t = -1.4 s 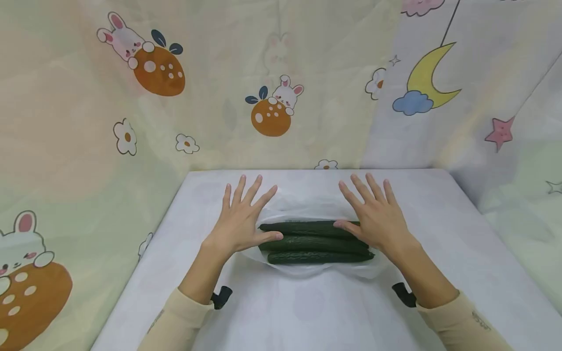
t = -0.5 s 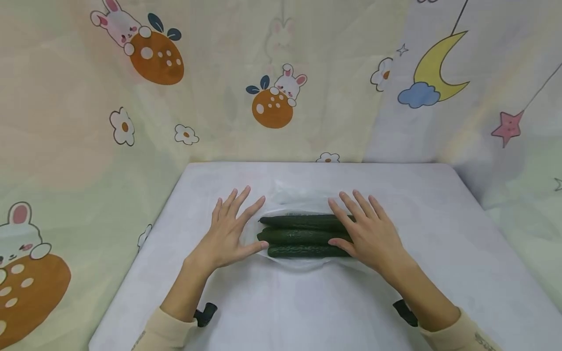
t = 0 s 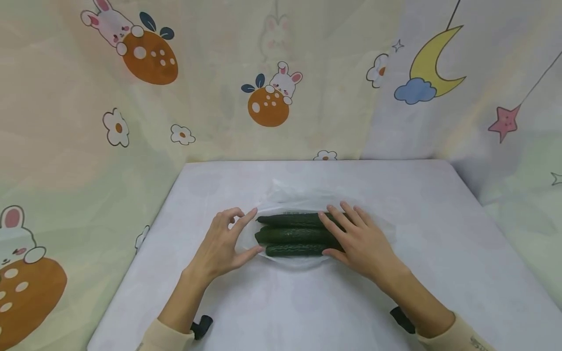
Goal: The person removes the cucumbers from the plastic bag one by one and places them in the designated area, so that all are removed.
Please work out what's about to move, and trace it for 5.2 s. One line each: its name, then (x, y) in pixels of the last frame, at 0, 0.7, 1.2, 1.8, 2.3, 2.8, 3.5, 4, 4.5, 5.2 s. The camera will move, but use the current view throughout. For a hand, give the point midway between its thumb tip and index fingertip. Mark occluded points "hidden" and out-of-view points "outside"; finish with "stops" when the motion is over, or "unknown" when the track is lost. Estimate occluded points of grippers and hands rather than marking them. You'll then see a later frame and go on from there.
thick green cucumber: (306, 236) (306, 236) (306, 236) (306, 236) (307, 235) (308, 236) (310, 237) (313, 229) (323, 200) (363, 150)
left hand: (259, 232) (259, 229) (257, 233) (254, 250) (257, 252) stops
right hand: (325, 235) (316, 240) (317, 241) (316, 237) (314, 239) (313, 240) (313, 242) (326, 232) (338, 209) (373, 164)

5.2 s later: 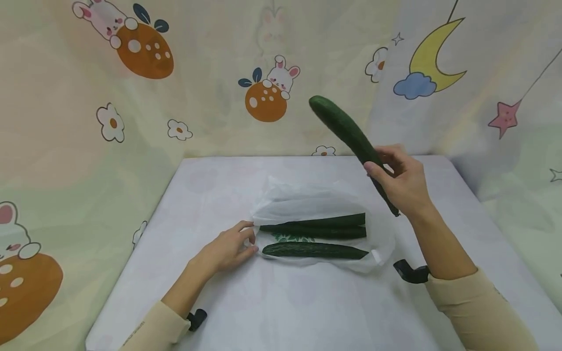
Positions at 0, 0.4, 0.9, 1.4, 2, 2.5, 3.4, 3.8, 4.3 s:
thick green cucumber: (360, 146) (388, 148) (392, 162) (392, 163) (391, 171) (392, 172) (395, 173) (401, 171) (401, 171)
right hand: (371, 160) (398, 158) (400, 167) (406, 169) (403, 173) (403, 173) (402, 162) (392, 175) (371, 180)

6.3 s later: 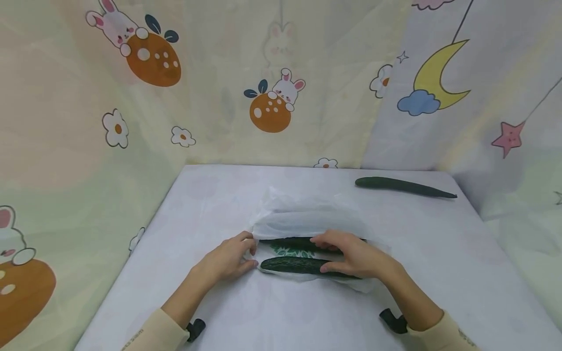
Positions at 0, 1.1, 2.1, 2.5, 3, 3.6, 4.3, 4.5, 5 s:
bumpy green cucumber: (312, 266) (312, 265) (309, 258) (306, 251) (301, 246) (326, 198) (363, 193) (376, 194) (386, 203)
right hand: (318, 259) (319, 269) (321, 261) (320, 256) (316, 250) (345, 207) (379, 200) (389, 201) (399, 209)

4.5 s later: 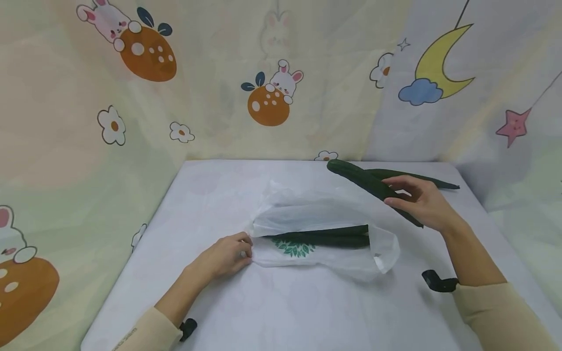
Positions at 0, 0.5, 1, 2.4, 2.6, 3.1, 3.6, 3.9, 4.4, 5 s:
bumpy green cucumber: (376, 188) (387, 196) (394, 196) (403, 193) stops
right hand: (390, 195) (400, 202) (404, 200) (411, 184) (405, 186) (388, 186) (372, 188) (365, 192) (351, 200) (330, 220)

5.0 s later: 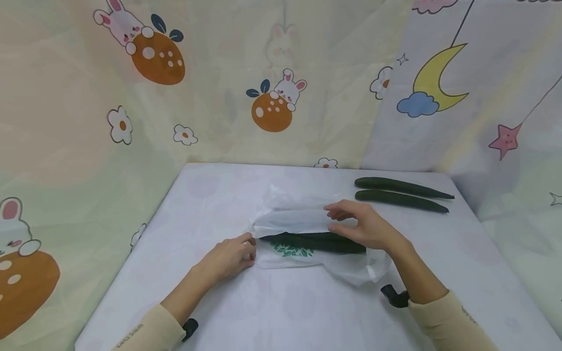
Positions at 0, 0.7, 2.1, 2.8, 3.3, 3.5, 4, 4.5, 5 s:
long tapered green cucumber: (314, 241) (314, 241) (312, 231) (313, 230) (315, 233) (316, 236) (317, 243) (306, 240) (294, 221)
right hand: (330, 223) (304, 250) (314, 234) (313, 232) (315, 235) (318, 238) (325, 249) (318, 244) (310, 226)

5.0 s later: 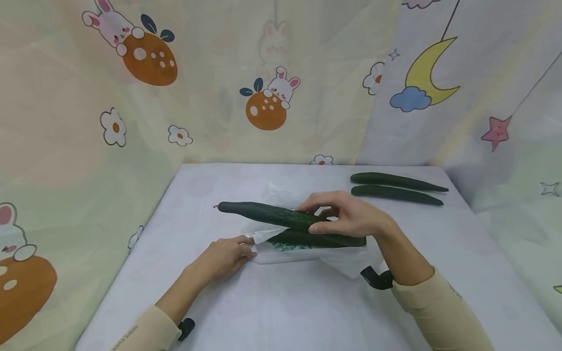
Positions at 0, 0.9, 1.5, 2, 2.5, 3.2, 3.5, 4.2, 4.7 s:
long tapered green cucumber: (290, 218) (346, 187) (386, 194) (397, 201) (402, 203) (409, 210) stops
right hand: (306, 223) (362, 193) (394, 198) (404, 204) (406, 204) (377, 192) (355, 196) (322, 243) (312, 234)

